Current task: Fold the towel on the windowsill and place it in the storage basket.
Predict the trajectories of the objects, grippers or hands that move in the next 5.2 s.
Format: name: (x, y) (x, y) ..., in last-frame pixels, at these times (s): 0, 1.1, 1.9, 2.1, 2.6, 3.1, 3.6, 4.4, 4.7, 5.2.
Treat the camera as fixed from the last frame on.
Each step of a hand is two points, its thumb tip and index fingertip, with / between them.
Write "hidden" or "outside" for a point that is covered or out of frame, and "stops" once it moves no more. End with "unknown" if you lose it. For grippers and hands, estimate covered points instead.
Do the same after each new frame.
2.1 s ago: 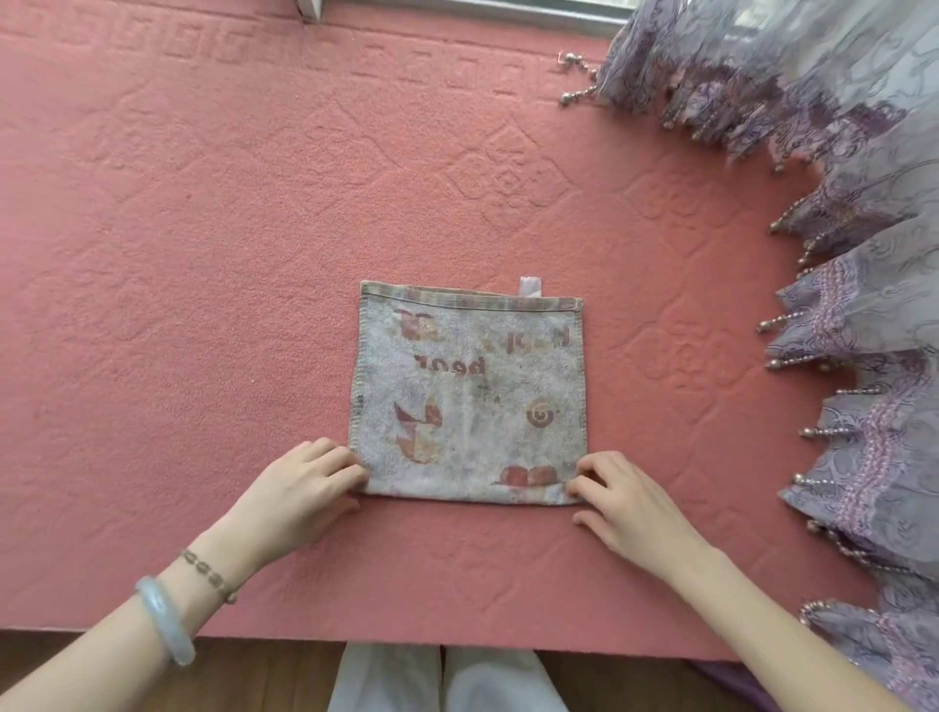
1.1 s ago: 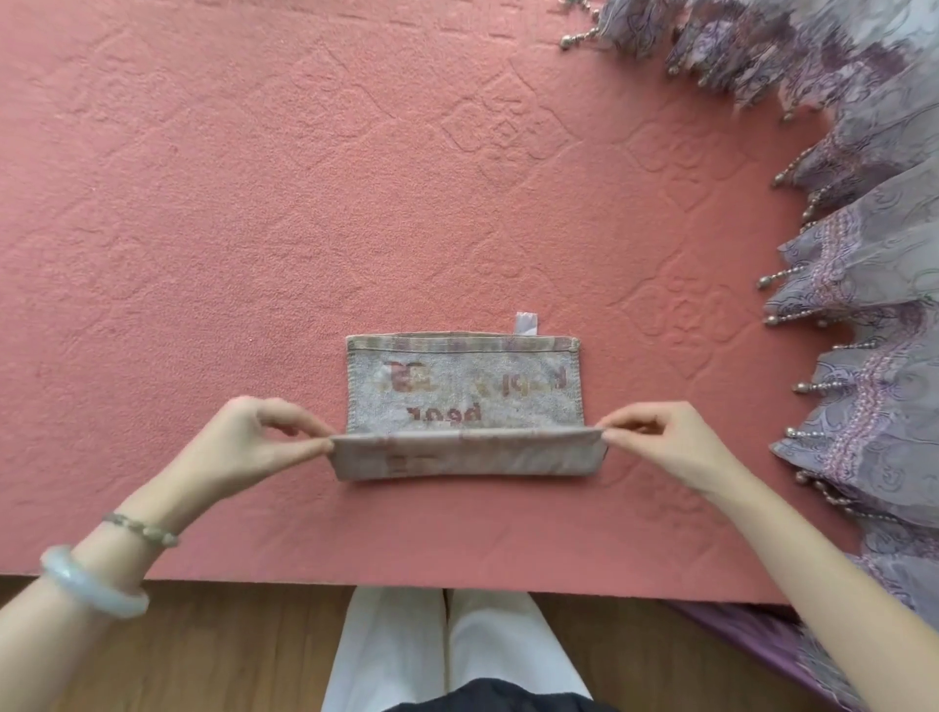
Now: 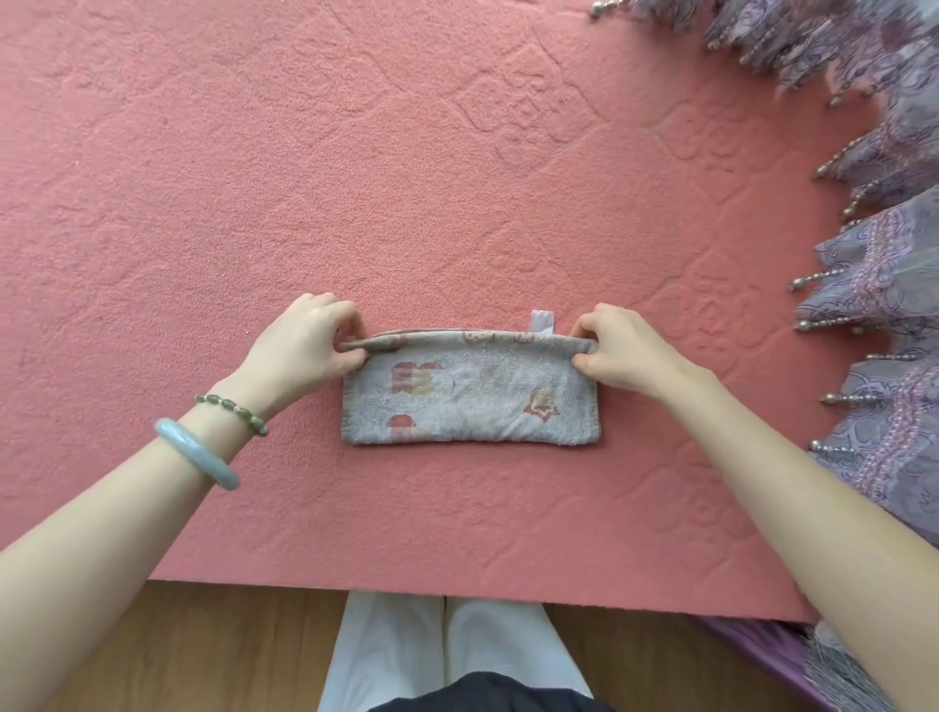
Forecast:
gray patterned towel: (471, 388) (458, 371) (450, 367) (447, 365) (402, 368) (386, 370) (388, 359) (389, 359) (390, 362) (382, 373)
left hand: (361, 353)/(359, 343) (413, 395)/(407, 352) (588, 448)/(551, 396) (581, 408)/(541, 386) (406, 384)/(391, 369) (321, 380)/(313, 385) (356, 381)/(333, 321) (340, 363)/(312, 315) (346, 354)/(329, 338) (315, 361)/(317, 347)
right hand: (582, 353)/(573, 346) (605, 372)/(589, 355) (576, 339)/(579, 332) (562, 338)/(565, 326) (414, 301)/(421, 298) (327, 308)/(331, 304) (417, 388)/(435, 318) (433, 370)/(455, 337) (428, 377)/(432, 353) (443, 398)/(422, 351)

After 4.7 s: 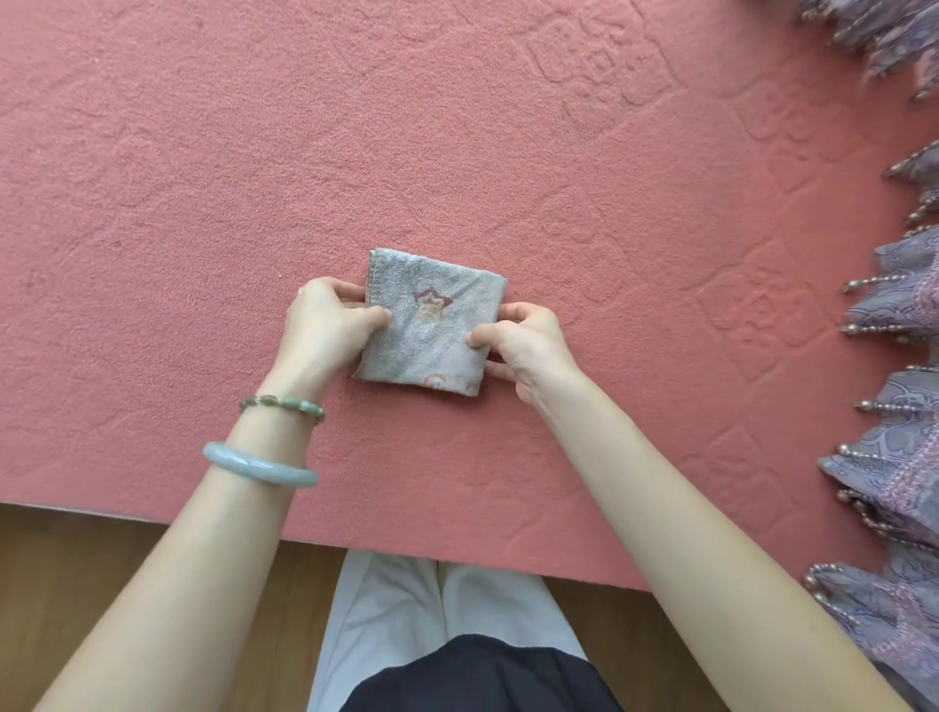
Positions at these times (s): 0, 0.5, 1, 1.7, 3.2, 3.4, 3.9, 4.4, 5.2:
gray patterned towel: (431, 323) (454, 334) hidden hidden hidden hidden hidden hidden hidden
left hand: (386, 310)/(367, 291) (385, 313)/(389, 298) unknown
right hand: (471, 343)/(479, 318) (516, 368)/(492, 315) unknown

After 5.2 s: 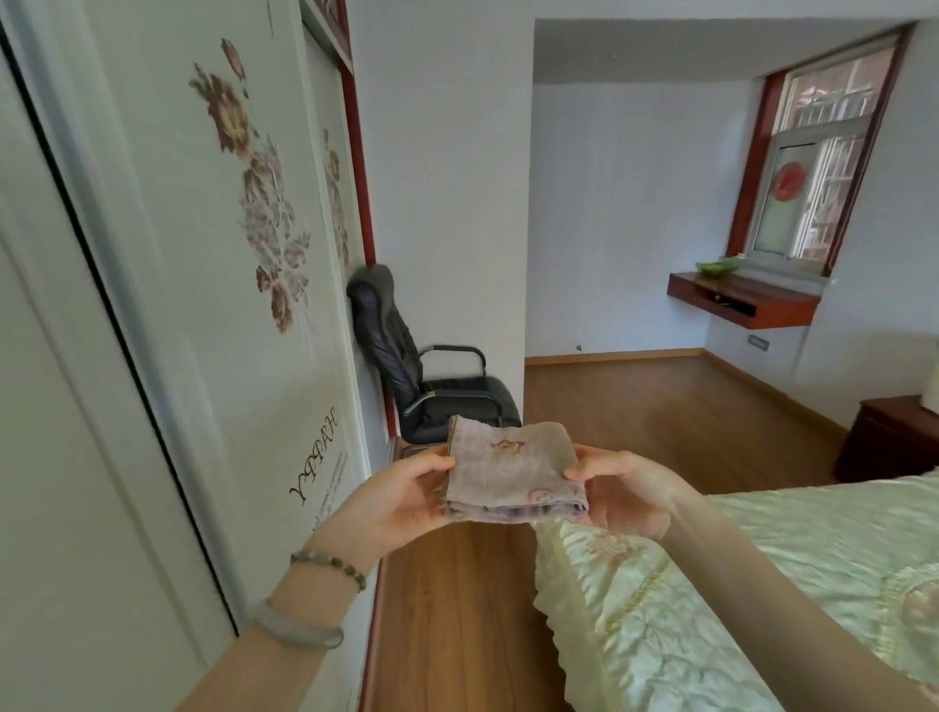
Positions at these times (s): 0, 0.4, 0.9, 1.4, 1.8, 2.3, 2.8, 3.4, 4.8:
gray patterned towel: (512, 470) (503, 371) (525, 312) (532, 294) (544, 275) (595, 275) (664, 267) (744, 258) (913, 260)
left hand: (461, 469)/(472, 453) (466, 365)/(477, 358) (500, 310)/(505, 309) (513, 291)/(518, 293) (529, 271)/(537, 274) (582, 272)/(589, 273) (651, 264)/(659, 264) (731, 252)/(740, 255) (899, 258)/(909, 261)
right hand: (562, 483)/(524, 463) (533, 372)/(513, 370) (544, 308)/(532, 310) (545, 290)/(538, 293) (552, 273)/(552, 274) (598, 273)/(606, 276) (667, 266)/(674, 268) (745, 259)/(755, 263) (918, 260)/(922, 261)

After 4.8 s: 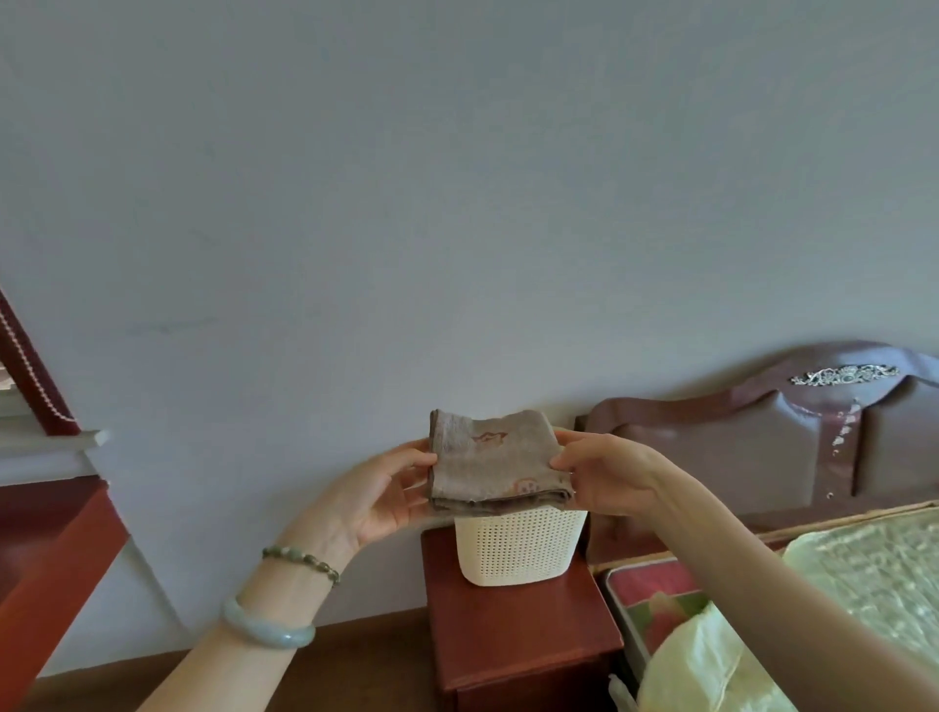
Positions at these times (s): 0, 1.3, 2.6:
gray patterned towel: (497, 461) (513, 424) (509, 541)
left hand: (441, 464)/(455, 450) (491, 426)/(489, 421) (485, 541)/(481, 541)
right hand: (553, 475)/(518, 450) (542, 425)/(521, 414) (532, 537)/(526, 530)

